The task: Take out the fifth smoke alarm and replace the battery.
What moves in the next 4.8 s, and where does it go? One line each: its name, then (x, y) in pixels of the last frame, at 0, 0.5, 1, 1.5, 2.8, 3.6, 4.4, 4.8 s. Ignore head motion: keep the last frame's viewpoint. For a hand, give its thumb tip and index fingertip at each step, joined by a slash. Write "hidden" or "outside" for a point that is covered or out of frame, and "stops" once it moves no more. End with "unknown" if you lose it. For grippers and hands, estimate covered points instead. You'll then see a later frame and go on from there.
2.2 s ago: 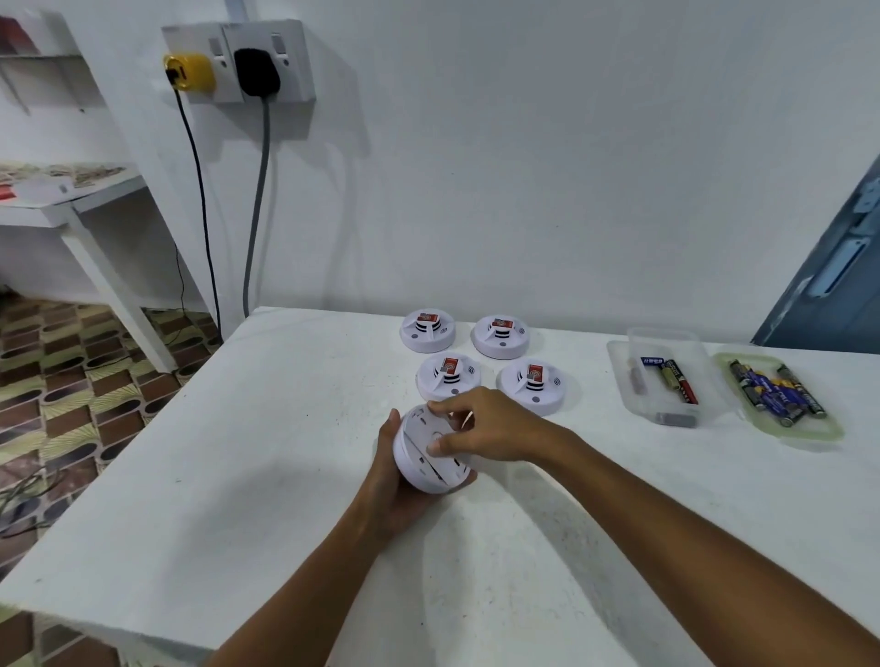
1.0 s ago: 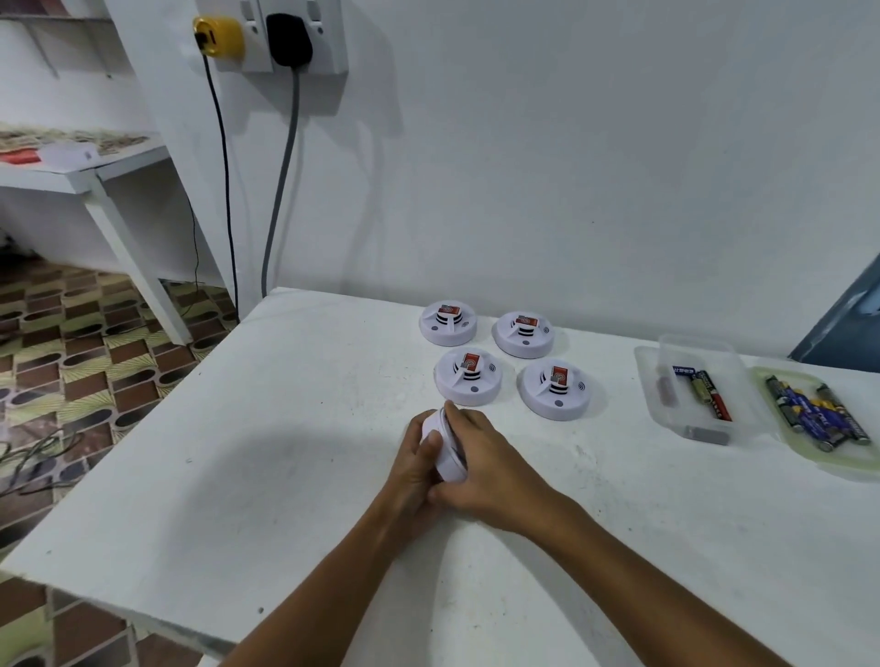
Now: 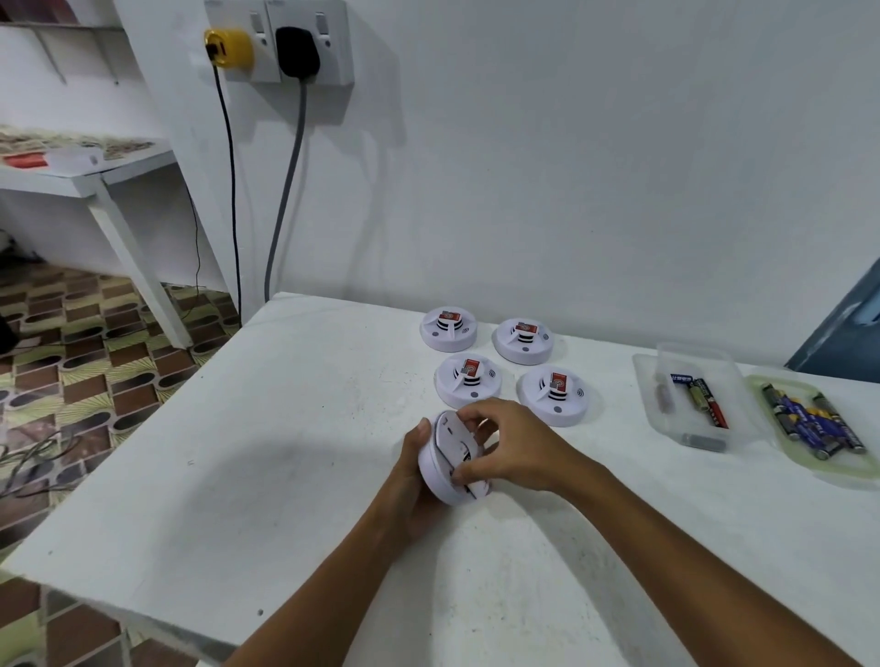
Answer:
left hand: (445, 422)/(480, 426) (423, 403)/(470, 424) (421, 410)/(468, 421) (417, 409)/(468, 421) (439, 420)/(483, 424) (434, 426)/(470, 433) (438, 420)/(475, 425) (424, 416)/(476, 429)
right hand: (452, 477)/(449, 424) (447, 466)/(446, 406) (449, 464)/(448, 406) (445, 465)/(452, 425) (444, 469)/(444, 420) (444, 447)/(445, 413) (452, 469)/(447, 418) (451, 474)/(453, 408)

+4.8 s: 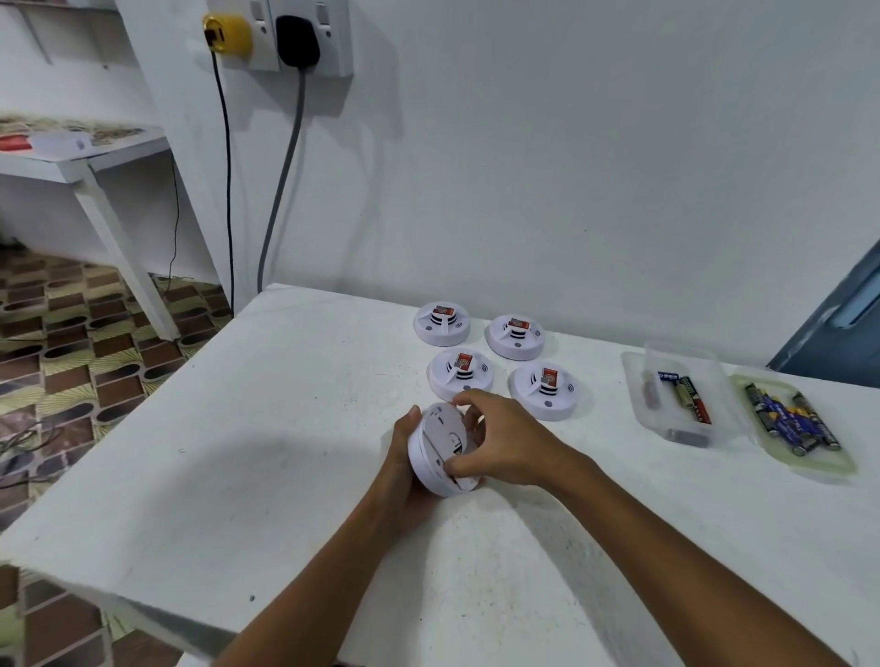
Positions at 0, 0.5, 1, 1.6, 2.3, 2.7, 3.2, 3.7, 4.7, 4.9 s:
white smoke alarm back plate: (448, 441) (457, 413) (461, 430) (430, 425) (451, 429) (444, 439) (439, 433) (430, 430) (443, 431) (457, 433)
left hand: (418, 407)/(468, 421) (409, 406)/(454, 413) (415, 407)/(462, 422) (409, 403)/(454, 409) (414, 405)/(464, 407) (413, 404)/(455, 409) (410, 401)/(462, 413) (398, 402)/(460, 425) (436, 409)/(456, 398) (431, 399)/(450, 394)
right hand: (444, 463)/(447, 400) (455, 447)/(453, 392) (451, 413)/(447, 409) (409, 419)/(417, 409) (443, 452)/(442, 389) (437, 457)/(435, 401) (437, 456)/(441, 426) (442, 471)/(442, 425) (443, 443)/(441, 413) (458, 443)/(457, 407)

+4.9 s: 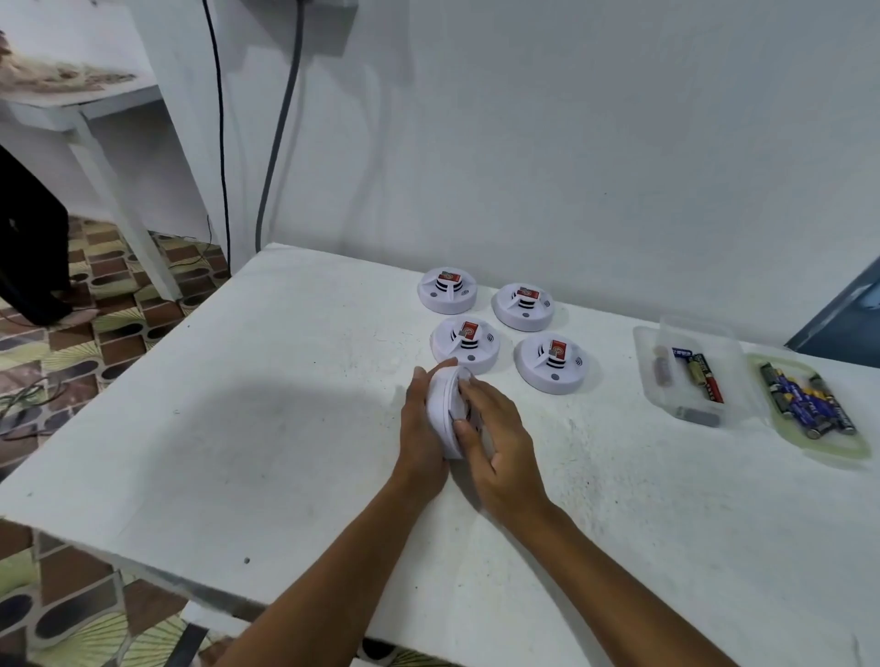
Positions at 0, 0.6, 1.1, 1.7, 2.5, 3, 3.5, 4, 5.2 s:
white round smoke alarm: (447, 411) (451, 415) (425, 407) (434, 391) (435, 396) (439, 398) (447, 402) (456, 404) (461, 376)
white smoke alarm back plate: (459, 404) (459, 409) (432, 401) (441, 385) (440, 388) (444, 393) (452, 395) (465, 399) (474, 364)
left hand: (433, 368)/(453, 363) (444, 383)/(467, 374) (408, 370)/(452, 372) (434, 361)/(463, 355) (415, 360)/(462, 355) (413, 366)/(461, 361) (420, 366)/(466, 361) (432, 365)/(470, 360) (446, 347)/(456, 335)
right hand: (460, 414)/(461, 377) (466, 413)/(464, 372) (431, 412)/(428, 380) (442, 381)/(459, 353) (429, 391)/(437, 374) (438, 416)/(459, 377) (438, 403)/(464, 382) (446, 388)/(475, 393) (466, 347)/(475, 353)

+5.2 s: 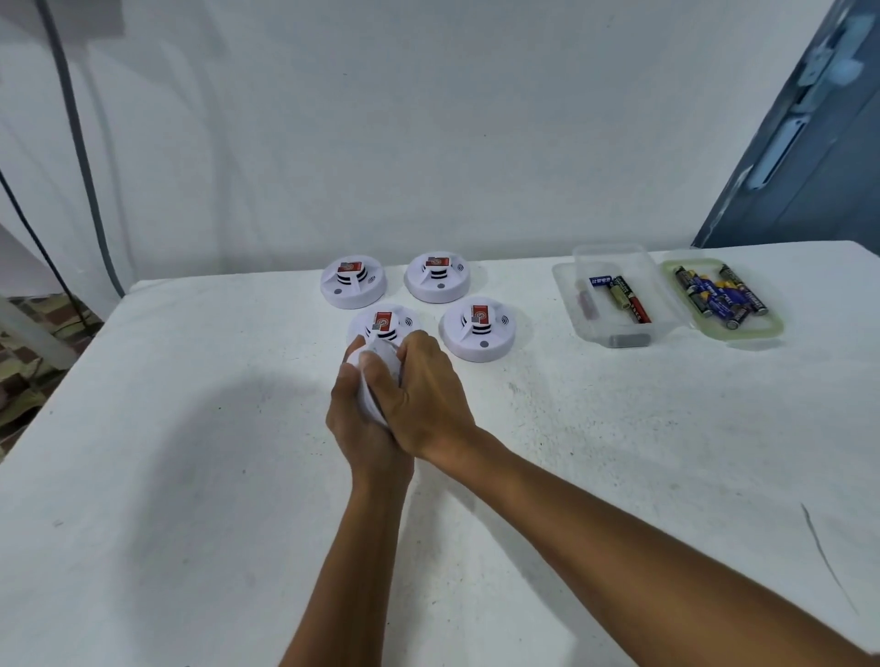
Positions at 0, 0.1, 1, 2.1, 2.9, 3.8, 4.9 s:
white round smoke alarm: (377, 381) (381, 384) (380, 381) (456, 377) (464, 385) (463, 386) (457, 390)
left hand: (347, 357)/(363, 334) (355, 361)/(369, 336) (340, 350)/(388, 328) (419, 363)/(418, 348) (421, 391)/(428, 368) (420, 392)/(426, 368) (411, 398)/(423, 372)
right hand: (365, 352)/(388, 349) (373, 351)/(392, 351) (419, 381)/(420, 350) (476, 405)/(463, 388) (472, 426)/(469, 394) (471, 425)/(468, 393) (495, 387)/(463, 390)

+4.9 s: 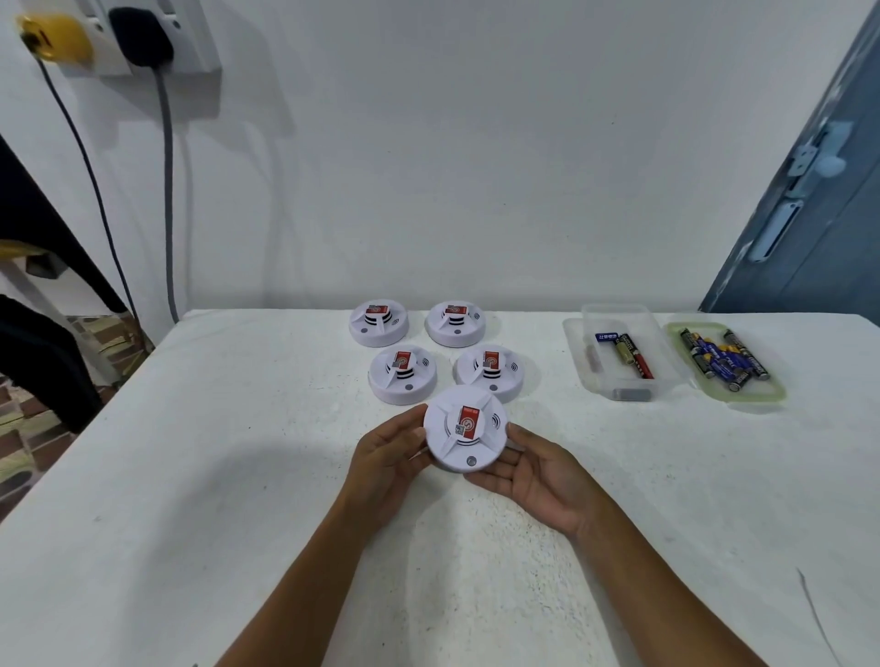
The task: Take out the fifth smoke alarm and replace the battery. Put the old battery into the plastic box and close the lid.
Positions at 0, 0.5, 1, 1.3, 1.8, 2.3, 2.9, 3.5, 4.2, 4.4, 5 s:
white round smoke alarm: (465, 428) (465, 428) (464, 428) (464, 427) (464, 428) (464, 428) (464, 428) (466, 430) (521, 306) (515, 308) (517, 319)
left hand: (421, 431)/(435, 408) (421, 434)/(431, 410) (421, 434)/(431, 408) (421, 435)/(431, 409) (420, 435)/(430, 409) (419, 438)/(429, 409) (416, 434)/(423, 406) (431, 438)/(436, 411) (484, 307)/(485, 291) (478, 312)/(477, 291) (475, 332)/(476, 308)
right hand: (500, 427)/(470, 428) (497, 430)/(468, 428) (495, 427)/(469, 427) (499, 427)/(471, 427) (495, 426)/(471, 427) (495, 426)/(470, 426) (496, 425)/(472, 426) (503, 431)/(475, 429) (513, 340)/(515, 288) (516, 328)/(515, 299) (519, 340)/(517, 313)

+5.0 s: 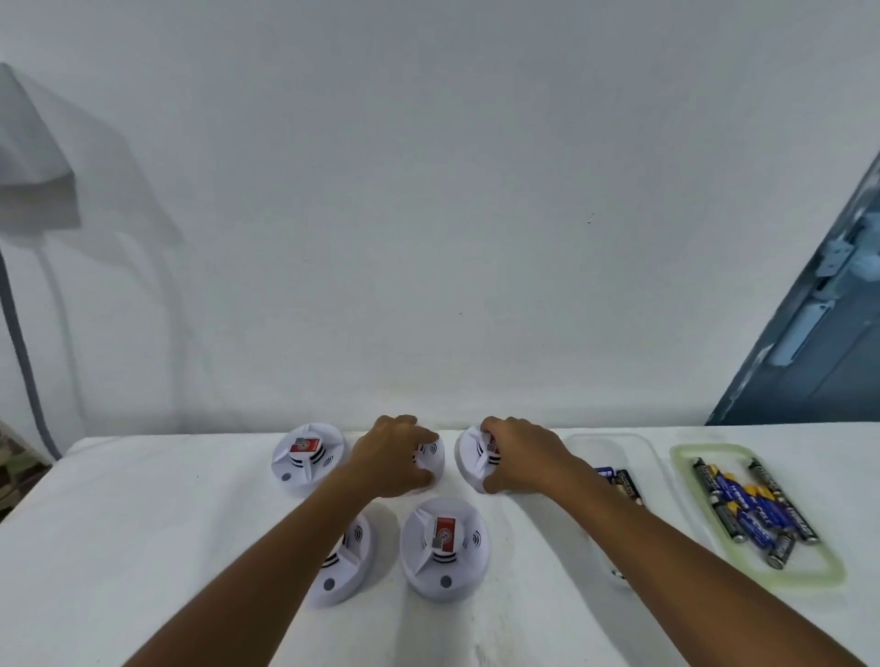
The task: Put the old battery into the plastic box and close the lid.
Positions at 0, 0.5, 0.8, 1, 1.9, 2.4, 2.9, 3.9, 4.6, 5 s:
white round smoke alarm: (483, 457) (497, 457) (507, 457) stops
handful of AA batteries: (751, 509) (751, 509) (751, 509) (747, 509) (728, 498) (726, 497) (723, 500) hidden (613, 529) (613, 529)
left hand: (430, 472)/(434, 432) (602, 463)/(584, 424) (758, 511)/(757, 485) (750, 542)/(742, 495) (749, 537)/(737, 499) (748, 537)/(739, 498) (750, 539)/(741, 491) (728, 474)/(713, 463) (759, 509)/(739, 480) (756, 513)/(747, 496)
right hand: (486, 486)/(485, 441) (701, 468)/(689, 449) (811, 507)/(811, 504) (774, 508)/(786, 496) (762, 505)/(770, 490) (763, 500)/(766, 480) (776, 499)/(783, 498) (774, 511)/(792, 512) (790, 523)/(800, 514) (803, 474)/(804, 475)

